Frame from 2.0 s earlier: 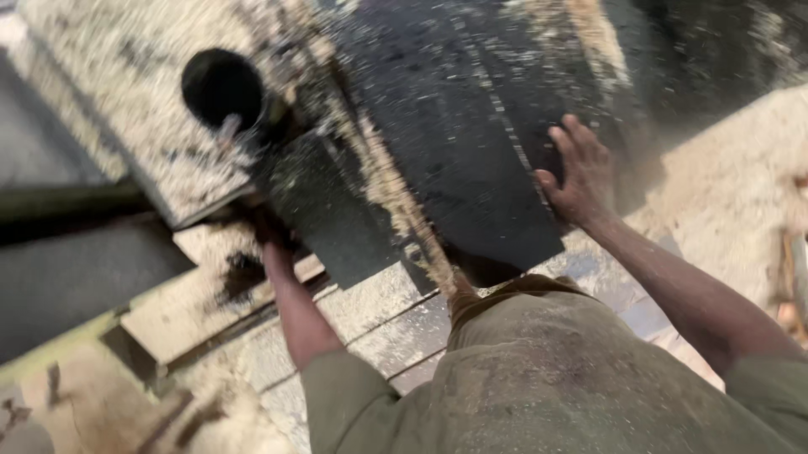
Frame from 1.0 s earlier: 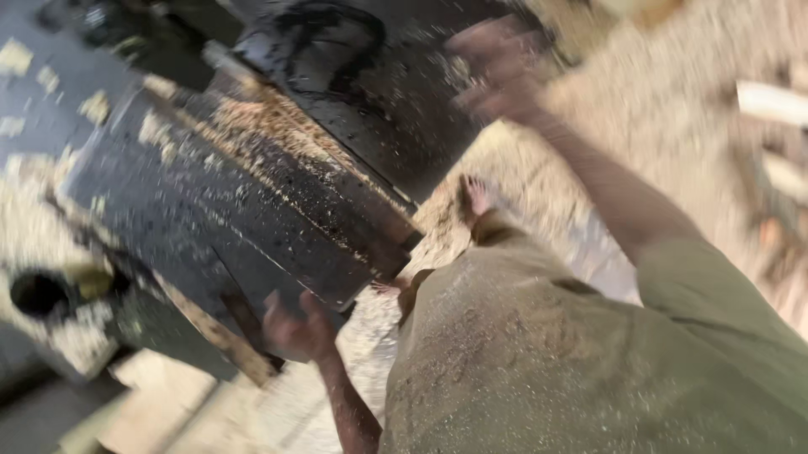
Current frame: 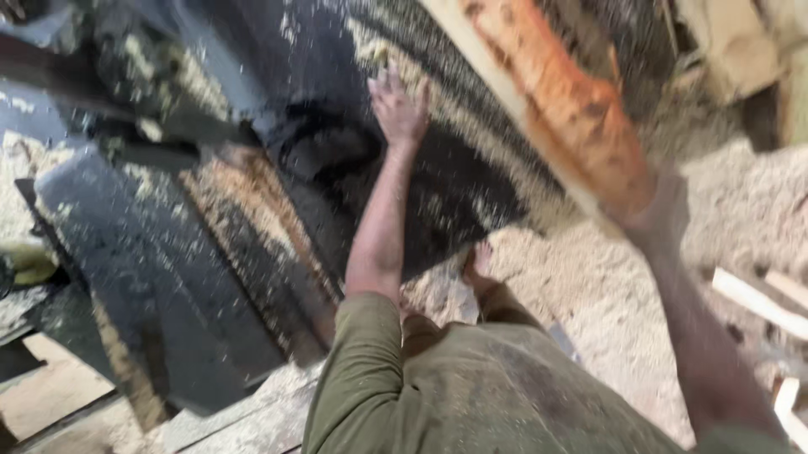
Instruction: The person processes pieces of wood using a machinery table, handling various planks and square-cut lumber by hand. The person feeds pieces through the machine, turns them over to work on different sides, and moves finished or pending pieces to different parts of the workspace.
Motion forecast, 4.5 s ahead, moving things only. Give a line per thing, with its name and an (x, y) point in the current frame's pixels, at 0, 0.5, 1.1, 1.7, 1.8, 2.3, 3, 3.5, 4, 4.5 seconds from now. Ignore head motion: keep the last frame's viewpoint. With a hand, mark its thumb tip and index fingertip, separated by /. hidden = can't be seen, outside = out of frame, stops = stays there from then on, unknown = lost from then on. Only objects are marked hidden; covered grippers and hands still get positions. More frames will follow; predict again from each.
orange knotty wood plank: (537, 69) (503, 63) (515, 79) (460, 27) (458, 17) (469, 25) (474, 12) (490, 20) (550, 77) (517, 36)
left hand: (435, 70)/(393, 45) (531, 205)/(534, 174) (400, 32)/outside (407, 25)/(355, 9) outside outside (448, 101)/(418, 71) (519, 256)/(511, 246) (456, 332)/(452, 335) (437, 300)/(430, 303)
right hand: (598, 202)/(650, 164) (595, 218)/(649, 172) (588, 216)/(628, 174) (494, 104)/(496, 48) (497, 107)/(498, 55) (501, 101)/(503, 56) (501, 96)/(503, 43) (496, 80)/(501, 26) (675, 213)/(700, 200) (674, 183)/(633, 175)

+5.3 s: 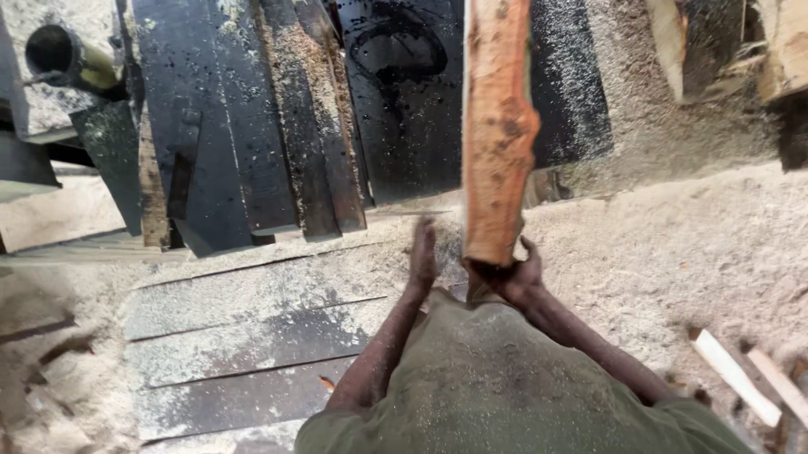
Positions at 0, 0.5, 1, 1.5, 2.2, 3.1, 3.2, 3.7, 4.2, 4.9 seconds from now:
orange knotty wood plank: (499, 82) (491, 107) (480, 132) (472, 123) (453, 118) (455, 197) (457, 207) (446, 254) (434, 316) (424, 262)
left hand: (442, 235)/(435, 224) (481, 256)/(468, 237) (506, 261)/(477, 235) (510, 246)/(492, 228) (500, 256)/(475, 229) (457, 276)/(444, 248) (456, 285)/(440, 257) (449, 384)/(430, 346) (449, 452)/(431, 411) (435, 392)/(419, 355)
right hand: (525, 240)/(490, 246) (505, 245)/(518, 232) (503, 245)/(517, 224) (510, 226)/(517, 212) (502, 240)/(516, 222) (462, 264)/(464, 244) (461, 276)/(464, 253) (447, 291)/(470, 246) (444, 360)/(462, 311) (428, 297)/(445, 252)

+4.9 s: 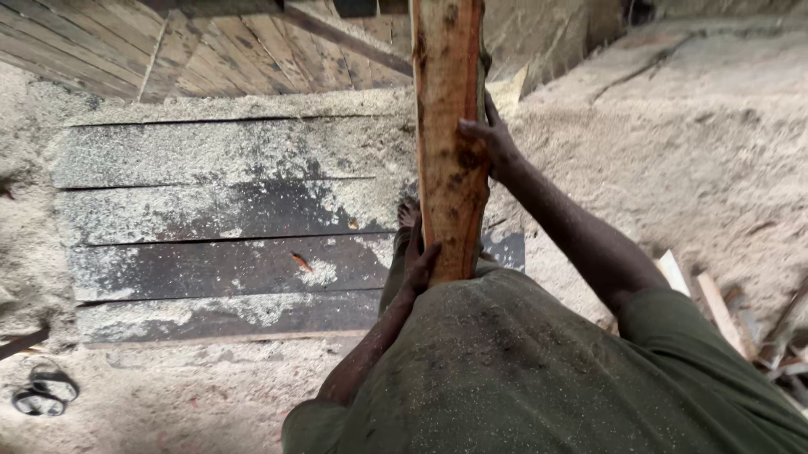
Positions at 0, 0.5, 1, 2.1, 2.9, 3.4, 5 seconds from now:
orange knotty wood plank: (448, 101) (444, 20) outside outside outside outside hidden
left hand: (441, 240)/(423, 209) (435, 193)/(418, 168) (430, 142)/(415, 121) (431, 109)/(420, 100) outside outside outside
right hand: (458, 125)/(479, 85) (457, 71)/(476, 40) outside (458, 81)/(483, 53) outside outside outside

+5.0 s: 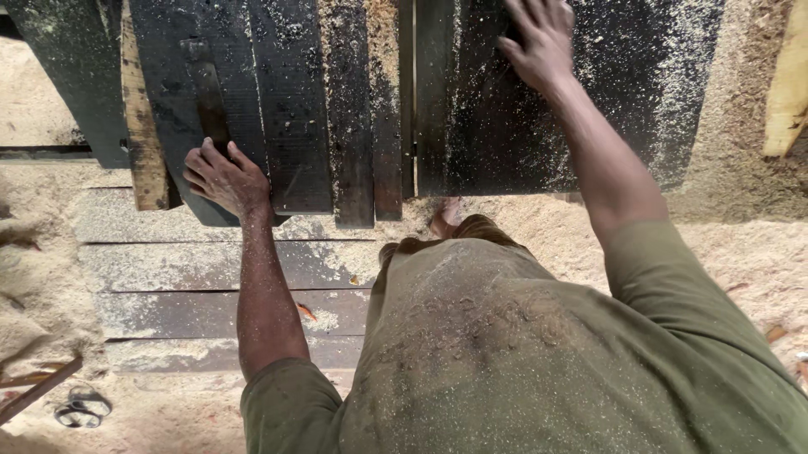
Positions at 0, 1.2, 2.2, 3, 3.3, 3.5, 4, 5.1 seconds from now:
orange knotty wood plank: hidden hidden (447, 331) (435, 269) (436, 239) (438, 225) (437, 184) (434, 179)
flat dark metal strip: (206, 98) (219, 132) stops
left hand: (227, 139)/(207, 138) (237, 117)/(192, 118) (442, 410)/(435, 376) (429, 358)/(416, 321) (428, 344)/(414, 306) (431, 331)/(414, 294) (430, 283)/(414, 247) (426, 225)/(416, 207)

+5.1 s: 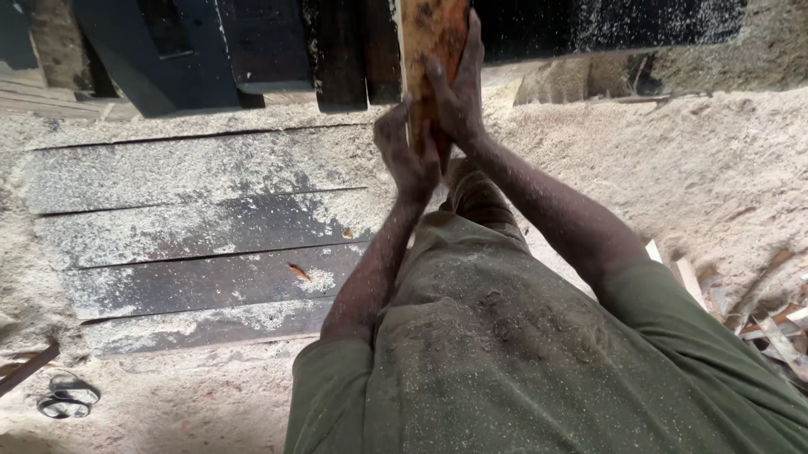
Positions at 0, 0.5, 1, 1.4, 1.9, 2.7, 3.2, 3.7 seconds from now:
orange knotty wood plank: (433, 50) (420, 0) hidden hidden hidden hidden hidden (581, 64)
left hand: (427, 116)/(413, 94) outside (353, 15)/(318, 1) (352, 24)/(320, 11) (345, 35)/(317, 24) (341, 42)/(315, 35) (339, 48)/(311, 40) (401, 76)/(361, 43)
right hand: (426, 51)/outside outside unknown

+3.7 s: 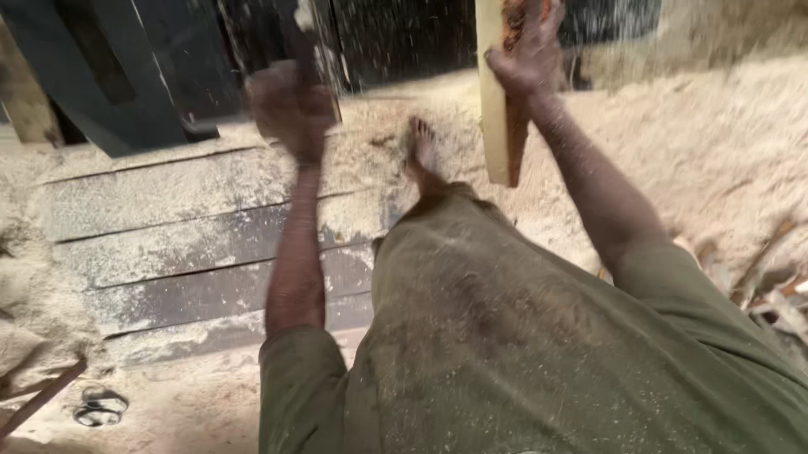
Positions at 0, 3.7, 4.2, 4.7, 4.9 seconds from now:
orange knotty wood plank: (508, 69) (351, 105) (341, 53) outside hidden
left hand: (340, 97)/(296, 72) (355, 86)/(334, 81) unknown

